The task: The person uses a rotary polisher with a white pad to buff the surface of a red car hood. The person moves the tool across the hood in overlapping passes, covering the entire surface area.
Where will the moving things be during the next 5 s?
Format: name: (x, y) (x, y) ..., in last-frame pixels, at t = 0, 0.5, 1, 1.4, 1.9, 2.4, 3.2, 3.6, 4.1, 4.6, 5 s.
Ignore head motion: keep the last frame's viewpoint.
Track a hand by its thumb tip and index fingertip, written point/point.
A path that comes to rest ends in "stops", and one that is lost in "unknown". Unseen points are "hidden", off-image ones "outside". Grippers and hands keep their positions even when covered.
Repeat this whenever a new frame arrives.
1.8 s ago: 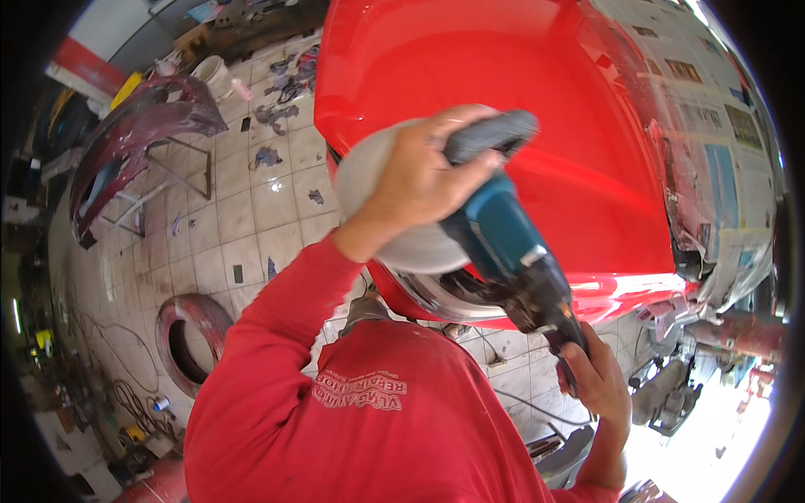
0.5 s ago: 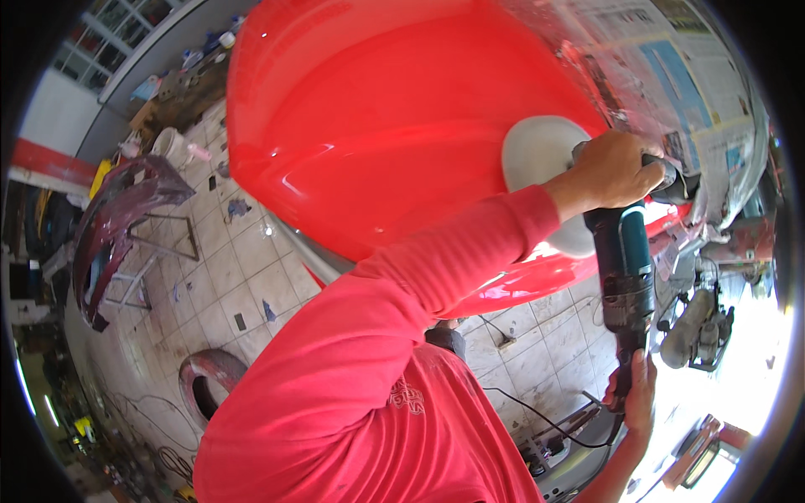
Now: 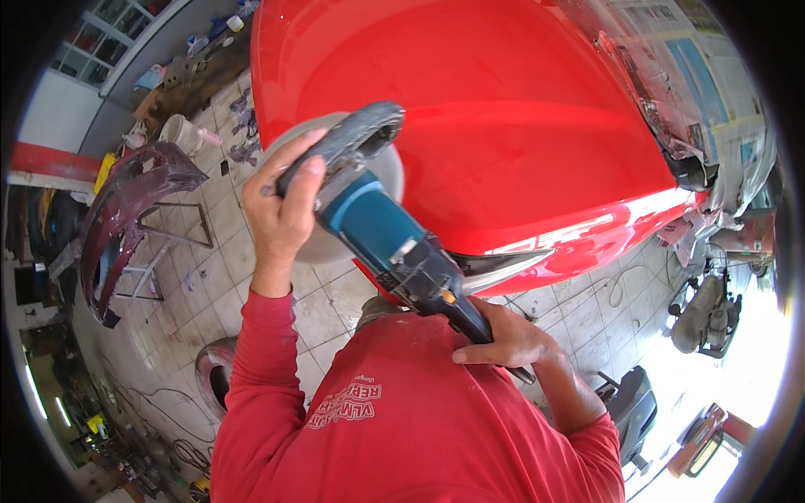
teal rotary polisher with white pad: (367, 220) (584, 221) (671, 219) (505, 231) (449, 257) (670, 243) (470, 199) (310, 229) (452, 246) (417, 232) (292, 203)
left hand: (313, 159)/(317, 135) (602, 152)/(602, 136) (708, 176)/(704, 165) (481, 170)/(483, 138) (393, 218)/(385, 174) (711, 220)/(707, 205) (457, 153)/(449, 109) (243, 205)/(238, 178) (467, 277)/(474, 210) (409, 266)/(444, 227) (277, 231)/(301, 205)
right hand: (452, 359)/(452, 314) (557, 377)/(556, 343) (631, 337)/(624, 321) (518, 377)/(518, 341) (503, 383)/(495, 347) (648, 362)/(638, 340) (579, 348)/(584, 322) (433, 342)/(429, 302) (515, 402)/(525, 378) (397, 367)/(407, 351) (290, 301)/(305, 290)

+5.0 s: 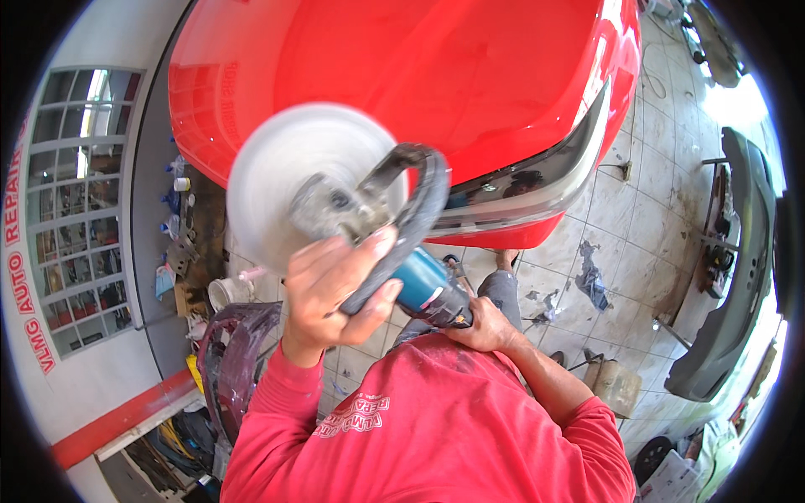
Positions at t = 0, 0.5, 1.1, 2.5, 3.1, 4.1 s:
teal rotary polisher with white pad: (371, 245) (399, 188) (333, 228) (379, 289) (612, 151) (661, 63)
left hand: (386, 278)/(387, 228) (430, 268)/(442, 225) (357, 309)/(384, 280) (384, 339)/(387, 303) (686, 186)/(682, 135) (707, 58)/(693, 42)
right hand: (446, 331)/(449, 309) (434, 309)/(434, 297) (340, 318)/(333, 308) (445, 330)/(449, 304) (614, 285)/(613, 271) (674, 162)/(665, 174)

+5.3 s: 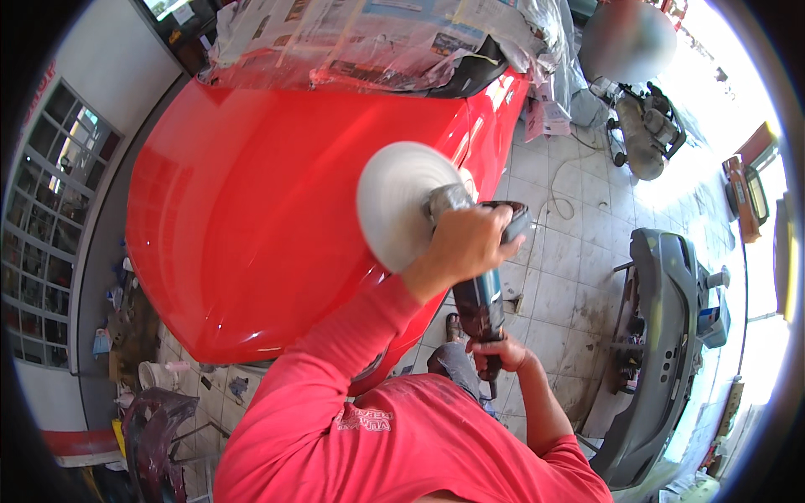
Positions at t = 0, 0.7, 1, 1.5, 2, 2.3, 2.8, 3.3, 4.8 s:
teal rotary polisher with white pad: (463, 245) (465, 238) (410, 329) (489, 212) (376, 274) (309, 314) (452, 150) (447, 299) (479, 306)
left hand: (519, 236)/(499, 220) (520, 228)/(500, 209) (462, 355)/(446, 324) (544, 192)/(526, 179) (360, 235)/(348, 216) (254, 275)/(242, 258) (445, 89)/(433, 80) (490, 307)/(494, 265) (518, 311)/(524, 263)
right hand: (472, 347)/(471, 349) (486, 337)/(485, 338) (456, 407)/(452, 390) (497, 305)/(492, 316) (471, 357)/(483, 338) (451, 373)/(445, 324) (524, 259)/(533, 232) (478, 393)/(484, 385) (526, 365)/(530, 359)

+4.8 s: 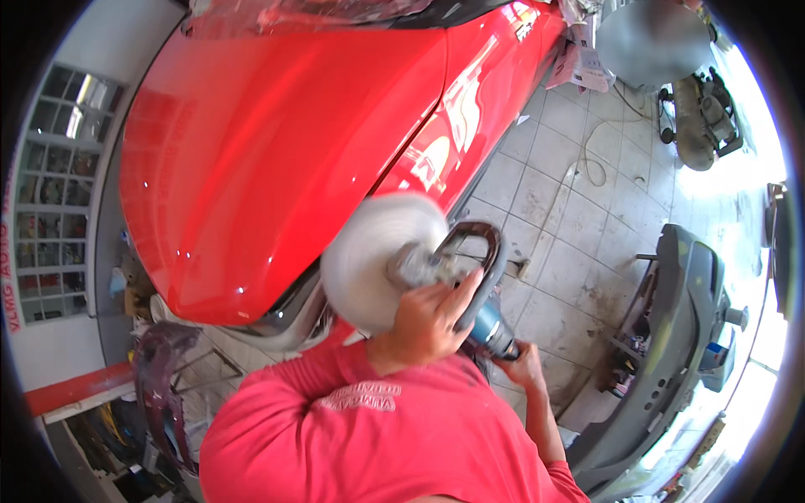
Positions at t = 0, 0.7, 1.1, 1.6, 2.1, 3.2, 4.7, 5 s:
teal rotary polisher with white pad: (440, 287) (491, 150) (465, 178) (507, 104) (559, 78) (539, 157) (446, 244) (481, 154)
left hand: (469, 316)/(482, 265) (550, 147)/(559, 108) (536, 186)/(554, 135) (564, 103)/(573, 73) (606, 67)/(603, 43) (578, 143)/(582, 128) (504, 268)/(510, 234) (535, 168)/(545, 140)
right hand: (491, 358)/(499, 350) (514, 265)/(519, 269) (489, 293)/(486, 290) (512, 222)/(518, 232) (586, 177)/(595, 189) (549, 239)/(554, 247) (472, 325)/(474, 314) (489, 262)/(498, 269)

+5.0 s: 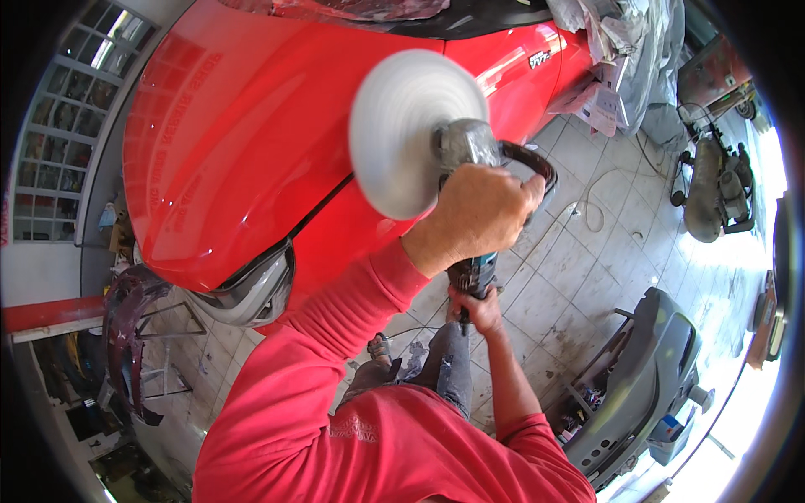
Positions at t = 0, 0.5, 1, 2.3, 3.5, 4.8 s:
teal rotary polisher with white pad: (463, 186) (447, 188) (450, 158) (387, 234) (446, 182) (418, 283)
left hand: (510, 217)/(528, 190) (504, 222)/(530, 174) (515, 187)/(542, 139) (437, 255)/(461, 207) (493, 205)/(491, 184) (439, 315)/(435, 269)
right hand: (450, 293)/(458, 302) (451, 301)/(451, 293) (450, 286)/(449, 279) (419, 330)/(424, 323) (471, 306)/(479, 306) (485, 347)/(494, 337)

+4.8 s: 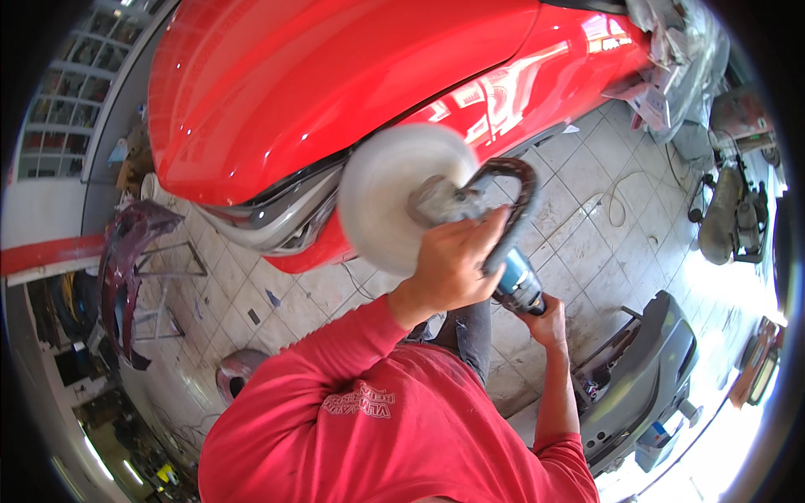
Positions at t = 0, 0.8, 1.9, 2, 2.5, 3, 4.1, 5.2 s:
teal rotary polisher with white pad: (465, 229) (463, 208) (532, 170) (511, 184) (382, 276) (418, 248) (520, 172) (402, 264)
left hand: (499, 258)/(508, 204) (502, 250)/(524, 200) (567, 205)/(566, 204) (552, 221)/(551, 220) (422, 303)/(421, 302) (457, 282)/(458, 280) (581, 233)/(579, 195) (404, 280)/(396, 267)
right hand: (515, 310)/(524, 302) (492, 299)/(499, 293) (458, 234)/(454, 236) (436, 255)/(434, 256) (332, 350)/(332, 348) (353, 322)/(357, 322) (523, 265)/(528, 260) (443, 271)/(438, 258)

